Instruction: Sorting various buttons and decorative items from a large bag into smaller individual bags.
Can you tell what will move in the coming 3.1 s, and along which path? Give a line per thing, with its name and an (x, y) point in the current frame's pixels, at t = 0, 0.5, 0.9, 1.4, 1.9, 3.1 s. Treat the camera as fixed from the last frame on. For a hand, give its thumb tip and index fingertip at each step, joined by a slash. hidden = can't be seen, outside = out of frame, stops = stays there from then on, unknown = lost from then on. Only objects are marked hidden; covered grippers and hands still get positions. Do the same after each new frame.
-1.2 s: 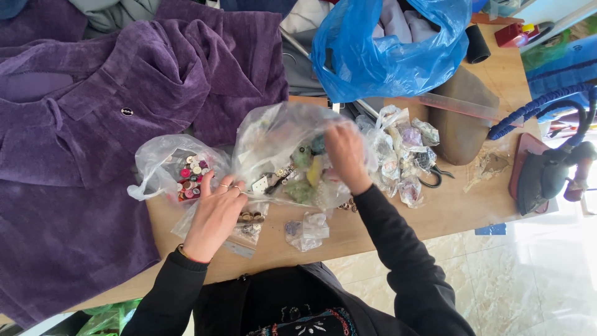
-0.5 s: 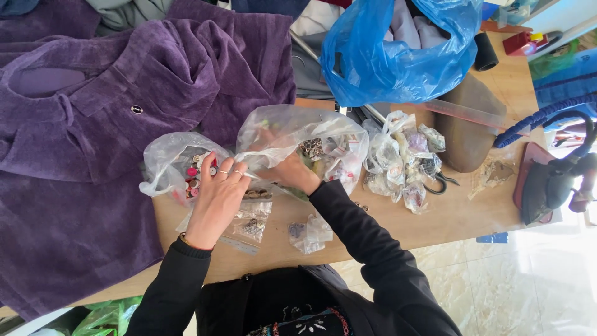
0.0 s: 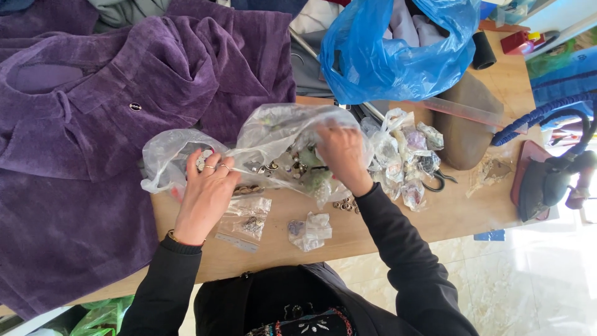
small metal button: hidden hidden hidden (284, 141) (301, 166) (244, 189)
left hand: (236, 181)/(229, 185) (235, 184)/(227, 190) (235, 187)/(227, 192) (229, 186)/(224, 190) (230, 194)/(223, 198) (267, 183)/(269, 186)
right hand: (320, 147)/(315, 132) (320, 123)/(312, 112) (275, 165)/(275, 153) (289, 145)/(287, 141) (303, 163)/(304, 150) (302, 182)/(304, 164)

